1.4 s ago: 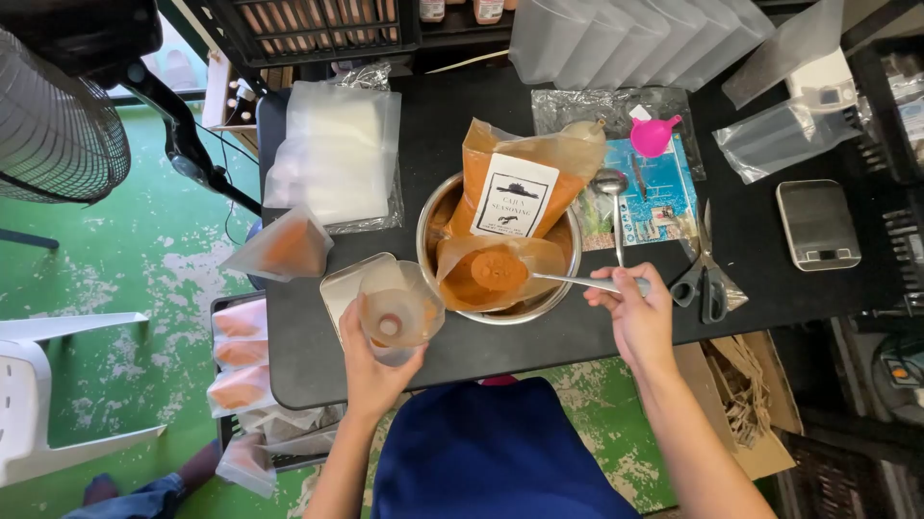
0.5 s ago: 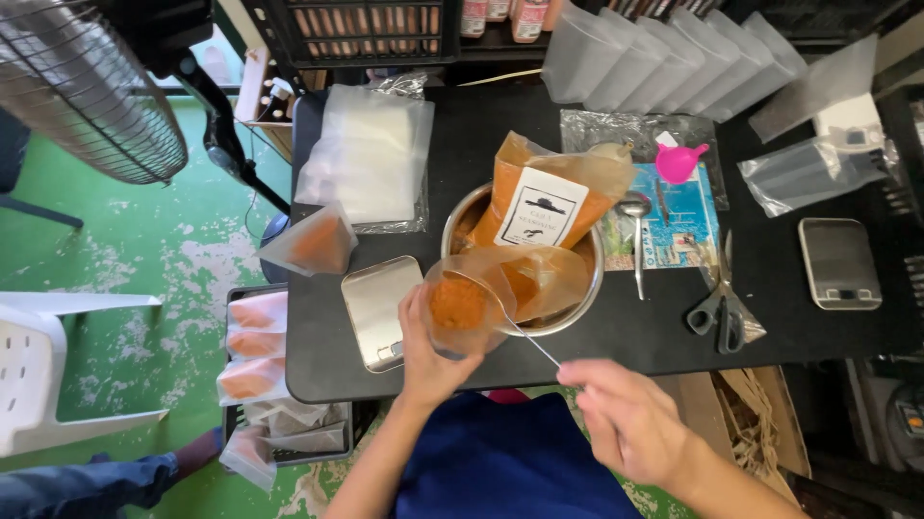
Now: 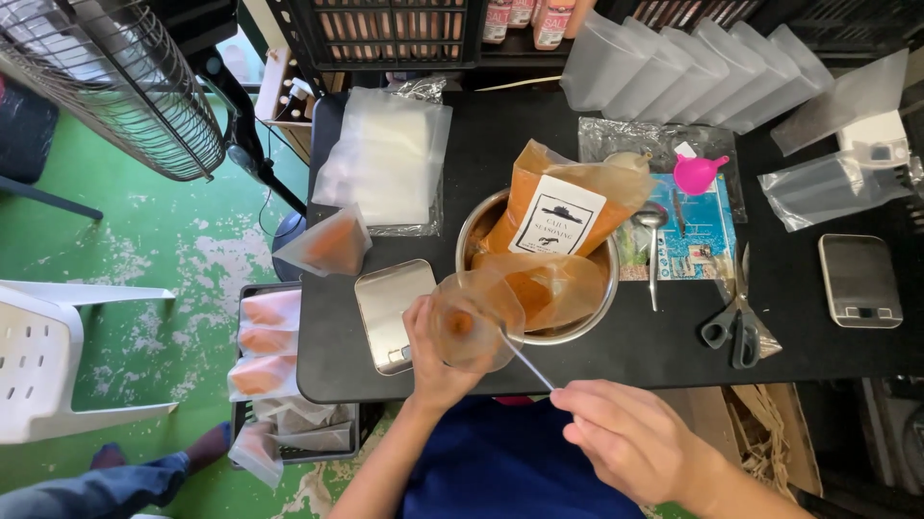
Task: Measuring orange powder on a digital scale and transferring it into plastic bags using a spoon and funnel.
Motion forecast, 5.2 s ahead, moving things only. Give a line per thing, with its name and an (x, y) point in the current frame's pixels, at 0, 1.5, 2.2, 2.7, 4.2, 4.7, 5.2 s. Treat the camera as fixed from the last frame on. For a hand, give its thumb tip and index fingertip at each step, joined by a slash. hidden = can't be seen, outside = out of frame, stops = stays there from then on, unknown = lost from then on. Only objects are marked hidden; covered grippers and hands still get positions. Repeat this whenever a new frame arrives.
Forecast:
long metal spoon: (517, 352) (591, 299) (624, 308) (536, 349) (557, 275) (595, 303) (566, 316)
translucent funnel: (474, 319) (435, 313) (469, 300) (473, 322) (420, 316) (440, 314) (487, 304)
frosted pouch with orange powder: hidden (415, 285) (361, 340) (447, 346) (401, 287) (381, 351) (400, 347)
left hand: (492, 346)/(429, 297) (458, 341)/(398, 290) (453, 343)/(429, 275) (504, 355)/(437, 297) (448, 347)/(382, 299) (450, 355)/(405, 295) (482, 349)/(447, 280)
right hand: (573, 431)/(577, 424) (643, 300)/(641, 308) (698, 304)/(699, 319) (596, 437)/(604, 423) (600, 280)/(595, 287) (659, 307)/(654, 318) (634, 324)/(631, 339)

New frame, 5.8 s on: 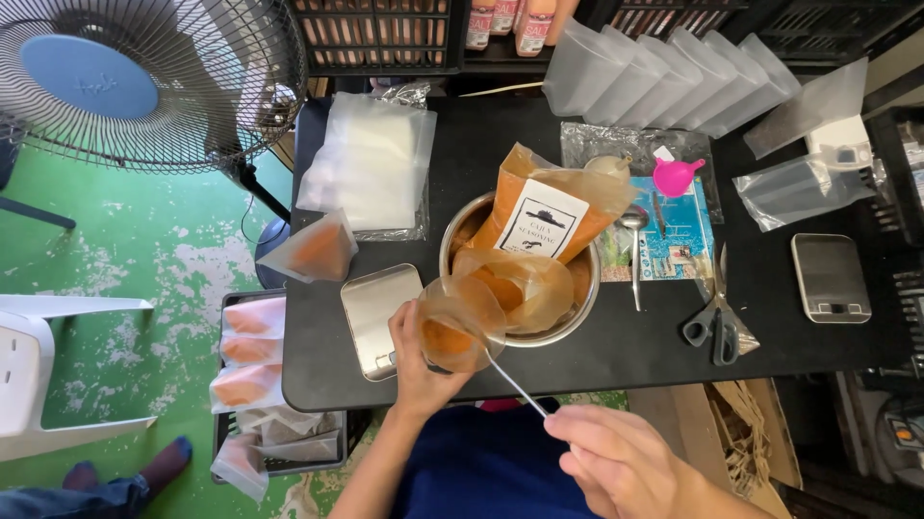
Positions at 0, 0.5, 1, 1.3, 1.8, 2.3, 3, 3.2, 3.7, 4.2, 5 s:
long metal spoon: (505, 375) (529, 295) (514, 290) (551, 294) (583, 309) (585, 313) (517, 387) (493, 381) (499, 308) (417, 301) (401, 297)
translucent funnel: (459, 324) (412, 318) (409, 321) (417, 320) (428, 322) (465, 317) (459, 335) (459, 336) (385, 285) (374, 288) (368, 280)
frosted pouch with orange powder: (390, 317) (390, 290) (392, 290) (397, 291) (369, 356) (385, 351) (388, 337) (389, 333) (390, 324) (359, 324) (365, 315)
left hand: (479, 356)/(416, 302) (433, 347)/(370, 297) (433, 354)/(372, 302) (439, 354)/(379, 300) (437, 364)/(389, 303) (463, 356)/(428, 289) (480, 362)/(418, 310) (485, 362)/(420, 310) (412, 312)/(346, 275) (402, 330)/(325, 250) (389, 326)/(319, 237)
right hand: (574, 467)/(576, 452) (540, 295)/(547, 304) (524, 279)/(524, 290) (585, 291)/(582, 300) (644, 311)/(643, 323) (661, 308)/(663, 321) (569, 479)/(582, 463) (552, 461)/(553, 454) (576, 348)/(575, 350) (457, 344)/(464, 341) (436, 330)/(442, 324)

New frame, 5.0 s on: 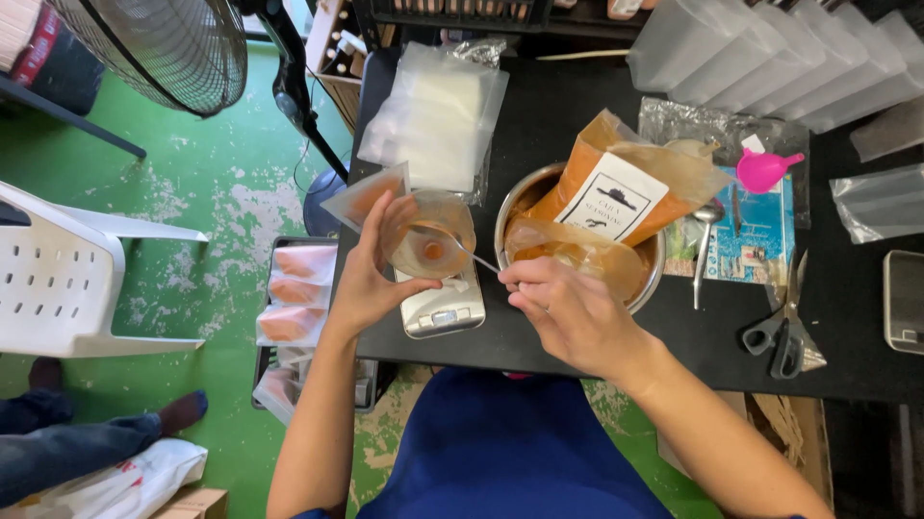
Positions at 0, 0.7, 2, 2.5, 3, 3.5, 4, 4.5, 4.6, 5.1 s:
long metal spoon: (476, 259) (488, 276) (595, 271) (639, 308) (662, 297) (507, 253) (527, 224) (513, 241) (513, 243) (482, 270)
frosted pouch with orange powder: (424, 274) (429, 278) (451, 283) (464, 271) (444, 274) stops
left hand: (446, 288)/(389, 188) (452, 291)/(395, 188) (464, 301)/(360, 215) (452, 294)/(373, 191) (450, 287)/(395, 236) (463, 286)/(396, 242) stops
right hand: (508, 297)/(515, 292) (520, 305)/(526, 303) (645, 278)/(638, 288) (708, 325)/(707, 333) (752, 302)/(753, 323) (548, 260)/(550, 271) (601, 205)/(597, 228) (574, 229)/(569, 250) (573, 233)/(563, 252) (506, 307)/(518, 311)

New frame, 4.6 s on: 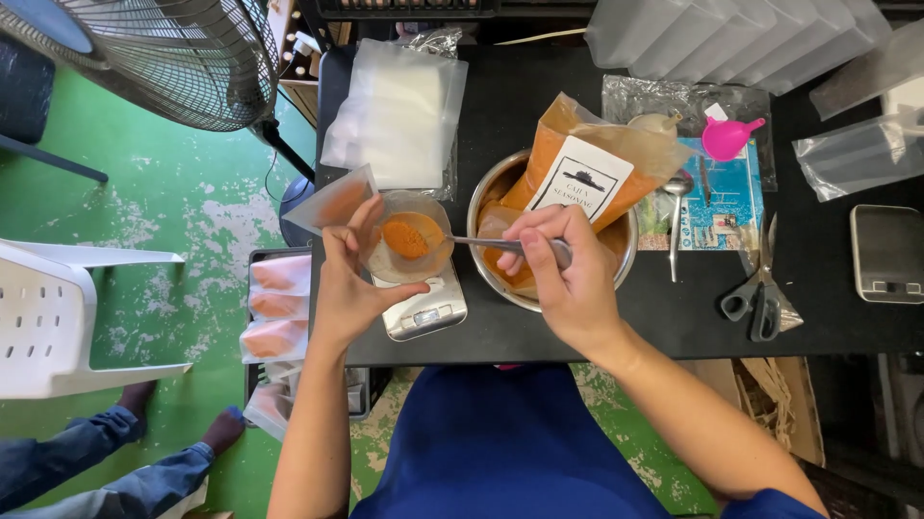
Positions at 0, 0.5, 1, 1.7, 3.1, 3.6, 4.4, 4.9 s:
long metal spoon: (474, 241) (444, 271) (477, 248) (512, 248) (574, 256) (446, 273) (619, 274) (604, 282)
translucent funnel: (407, 239) (406, 239) (405, 237) (405, 236) (410, 241) (413, 244) (404, 244) (499, 167)
left hand: (433, 290)/(358, 252) (433, 287)/(358, 251) (432, 286)/(357, 251) (429, 287)/(353, 250) (436, 292)/(362, 254) (437, 293)/(365, 260) (418, 288)/(351, 262) (503, 228)/(477, 123)
right hand: (532, 224)/(526, 245) (472, 307)/(485, 310) (547, 269)/(541, 271) (517, 242)/(514, 245) (681, 249)/(651, 260) (480, 321)/(468, 318) (684, 272)/(658, 275) (663, 283)/(633, 300)

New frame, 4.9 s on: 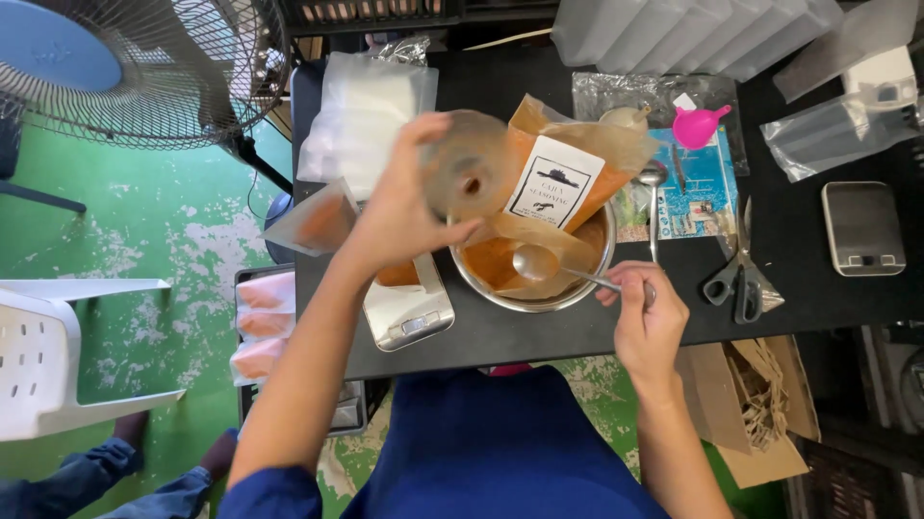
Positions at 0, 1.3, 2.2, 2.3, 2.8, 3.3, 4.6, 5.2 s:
long metal spoon: (580, 274) (458, 272) (492, 278) (505, 275) (617, 281) (566, 267) (548, 271) (548, 271)
translucent funnel: (468, 169) (483, 180) stops
frosted pouch with orange powder: (399, 271) (413, 279) (411, 274) (405, 272) (391, 275) (393, 274) (471, 351) (486, 336)
left hand: (477, 229)/(442, 127) (398, 270)/(392, 279) (397, 271)/(391, 285) (390, 270)/(381, 284) (373, 257)/(344, 305) (340, 256)/(348, 299) (493, 352)/(501, 316) (471, 317)/(486, 320)
right hand: (637, 271)/(610, 289) (446, 250)/(465, 275) (543, 251)/(525, 276) (568, 249)/(545, 276) (710, 272)/(688, 290) (624, 279)/(599, 286) (484, 330)/(476, 340) (476, 310)/(477, 315)

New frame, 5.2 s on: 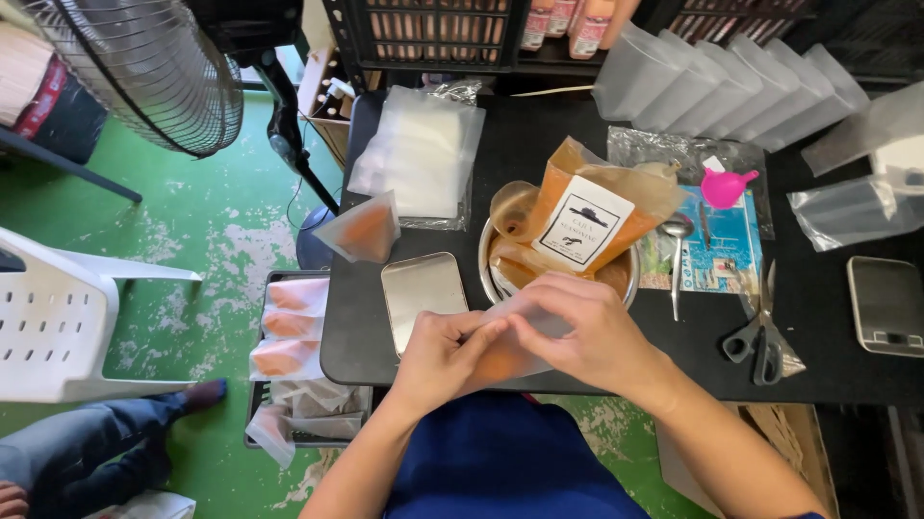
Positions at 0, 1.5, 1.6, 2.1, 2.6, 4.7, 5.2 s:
frosted pouch with orange powder: (508, 346) (399, 393) (362, 355) (268, 327) (292, 381) hidden hidden
frosted pouch with orange powder: (364, 229) (364, 229) (364, 229) (266, 271) (261, 349) hidden hidden
empty frosted pouch: hidden hidden hidden hidden hidden (478, 99) (535, 186)
left hand: (498, 325)/(511, 330) (356, 368)/(378, 362) (321, 315)/(318, 297) (229, 297)/(232, 296) (242, 369)/(243, 370) (476, 136)/(501, 53) (537, 267)/(534, 136)
right hand: (508, 311)/(508, 316) (473, 375)/(479, 381) (500, 360)/(499, 362) (543, 345)/(538, 346) (531, 347)/(530, 351) (615, 374)/(614, 367) (562, 198)/(556, 195)

